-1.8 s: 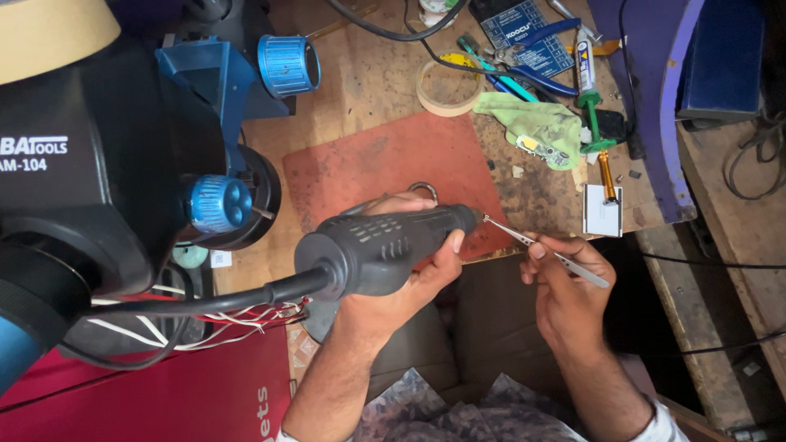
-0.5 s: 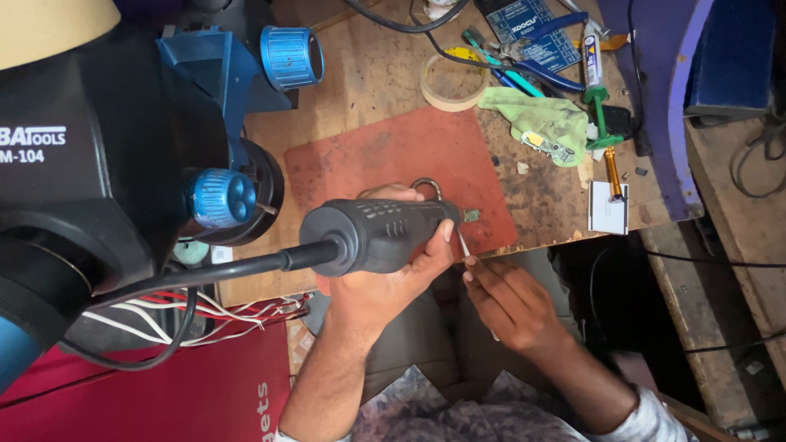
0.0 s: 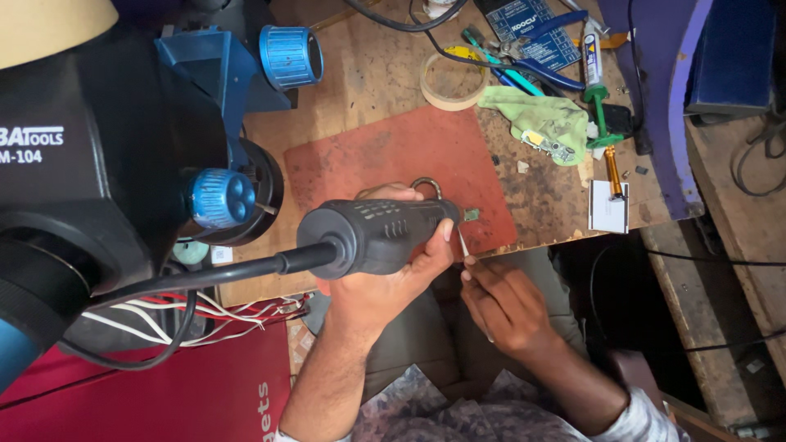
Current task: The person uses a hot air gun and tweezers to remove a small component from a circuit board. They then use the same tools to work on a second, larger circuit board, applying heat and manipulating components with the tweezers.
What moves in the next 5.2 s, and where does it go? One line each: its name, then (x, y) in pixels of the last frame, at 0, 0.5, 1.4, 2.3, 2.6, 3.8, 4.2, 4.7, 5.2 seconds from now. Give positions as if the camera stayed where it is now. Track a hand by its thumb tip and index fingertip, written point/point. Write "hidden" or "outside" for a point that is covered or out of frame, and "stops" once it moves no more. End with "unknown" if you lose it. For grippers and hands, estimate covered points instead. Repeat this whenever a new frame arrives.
metal tweezers: (474, 280) (473, 282) (485, 283) (486, 282) (488, 284) stops
right hand: (467, 282)/(470, 275) (466, 281)/(467, 275) (473, 271)/(480, 268) (475, 273)/(480, 267) (476, 273)/(484, 267) (478, 271)/(486, 263) (477, 267)/(487, 263) (479, 273)/(485, 267) (481, 273)/(487, 266)

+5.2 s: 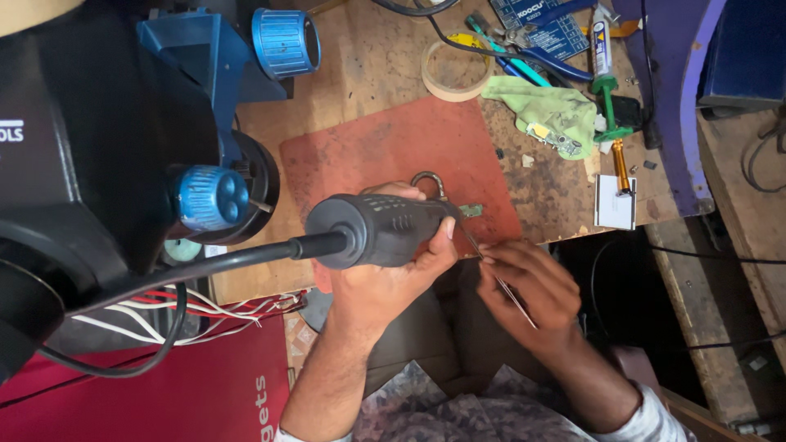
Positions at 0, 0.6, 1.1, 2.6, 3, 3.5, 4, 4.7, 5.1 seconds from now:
black hot air gun: (378, 228) (378, 228) (379, 229) (359, 223) (341, 211) (322, 189) (320, 195) (337, 224) (339, 208)
metal tweezers: (499, 277) (507, 280) (530, 276) (531, 275) (624, 173) (551, 215) (469, 209) (515, 144) (628, 96)
rusty padlock: (430, 187) (430, 187) (430, 187) (430, 187) (430, 187) (430, 187) (434, 206) (467, 130) (461, 123)
left hand: (449, 221)/(418, 207) (449, 224)/(420, 207) (447, 224)/(423, 210) (433, 197)/(386, 170) (438, 191)/(386, 152) (419, 153)/(352, 121) (422, 158)/(355, 126) (428, 211)/(383, 174) (423, 211)/(389, 176)
right hand: (485, 265)/(492, 259) (489, 267)/(500, 259) (510, 261)/(529, 261) (507, 262)/(527, 256) (581, 166)/(597, 144) (519, 206)/(518, 184) (429, 238)/(436, 187) (473, 163)/(479, 104) (573, 101)/(561, 77)

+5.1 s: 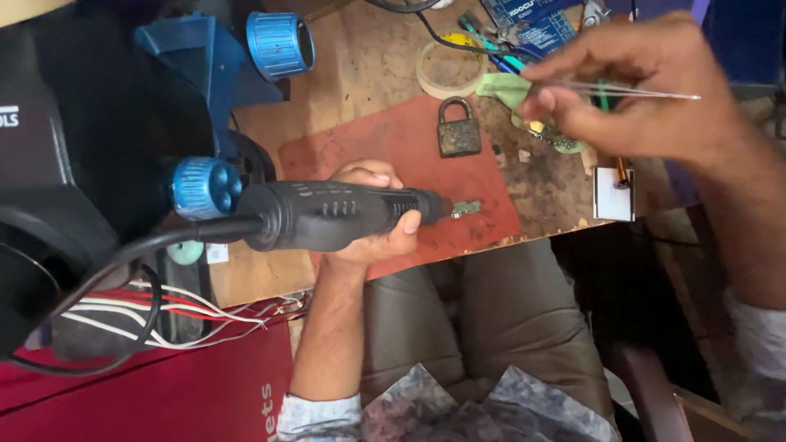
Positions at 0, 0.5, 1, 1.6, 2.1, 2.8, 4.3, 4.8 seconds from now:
black hot air gun: (338, 214) (355, 189) (370, 164) (354, 171) (344, 181) (354, 178) (357, 184) (356, 186)
metal tweezers: (608, 91) (559, 173) (540, 198) (536, 190) (530, 192) stops
left hand: (419, 213)/(384, 180) (446, 206)/(404, 168) (440, 193)/(407, 162) (435, 196)/(392, 151) (432, 194)/(379, 150) (436, 194)/(381, 155) (437, 196)/(387, 161) (440, 196)/(385, 162)
right hand: (556, 99)/(544, 77) (521, 187)/(511, 163) (515, 214)/(504, 194) (510, 210)/(497, 188) stops

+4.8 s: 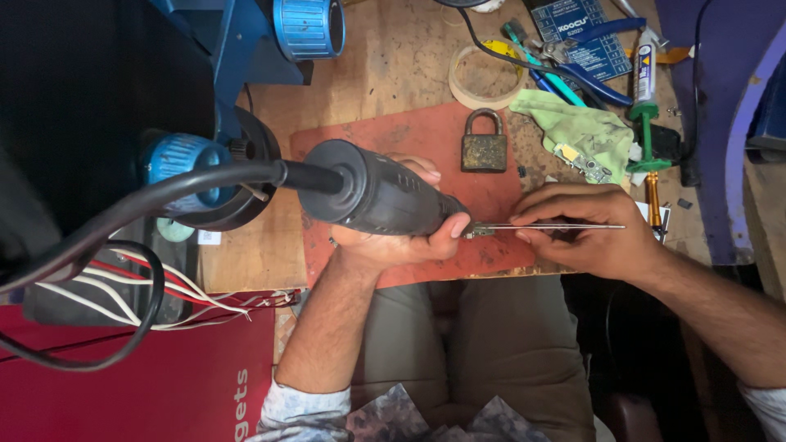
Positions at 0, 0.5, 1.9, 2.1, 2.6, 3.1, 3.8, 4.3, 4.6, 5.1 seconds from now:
metal tweezers: (550, 226) (553, 225) (555, 226) (553, 227) (555, 226) (573, 209) (567, 216) (555, 228) (556, 228) (569, 234)
right hand: (523, 241)/(517, 222) (526, 239)/(520, 220) (527, 242)/(521, 223) (527, 242)/(521, 223) (527, 242)/(521, 221) (538, 215)/(539, 193) (533, 223)/(529, 205) (527, 242)/(521, 222) (527, 242)/(522, 222) (535, 247)/(535, 232)

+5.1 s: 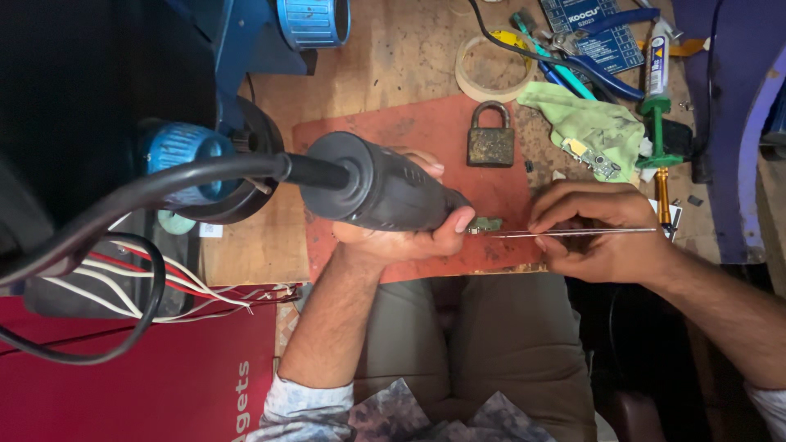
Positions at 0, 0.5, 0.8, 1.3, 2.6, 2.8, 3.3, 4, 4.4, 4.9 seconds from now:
black hot air gun: (377, 187) (377, 187) (377, 188) (379, 188) (385, 195) stops
metal tweezers: (575, 232) (569, 232) (566, 230) (560, 226) (561, 229) (562, 228) (562, 228) (558, 227) stops
left hand: (465, 215)/(411, 166) (466, 220)/(420, 170) (465, 221)/(421, 170) (467, 225)/(420, 174) (467, 216)/(425, 180) (468, 218)/(427, 183) stops
right hand: (539, 245)/(541, 230) (538, 246)/(537, 231) (534, 242)/(533, 225) (531, 239)/(524, 222) (534, 239)/(532, 222) (536, 238)/(534, 222) (535, 237)/(531, 224) (531, 240)/(527, 223) stops

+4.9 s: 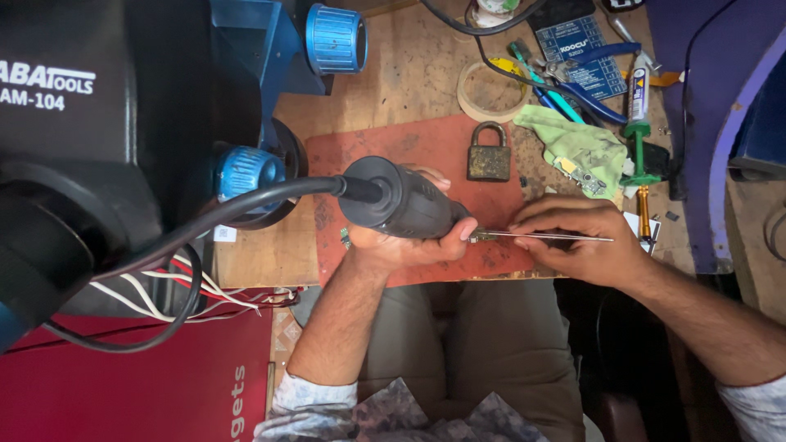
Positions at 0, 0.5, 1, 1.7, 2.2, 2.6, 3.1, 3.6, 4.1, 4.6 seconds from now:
metal tweezers: (544, 236) (550, 234) (592, 216) (566, 250) (549, 255) stops
right hand: (523, 247)/(516, 230) (526, 243)/(523, 228) (561, 209)/(566, 197) (531, 253)/(538, 237) (521, 263)/(523, 243) stops

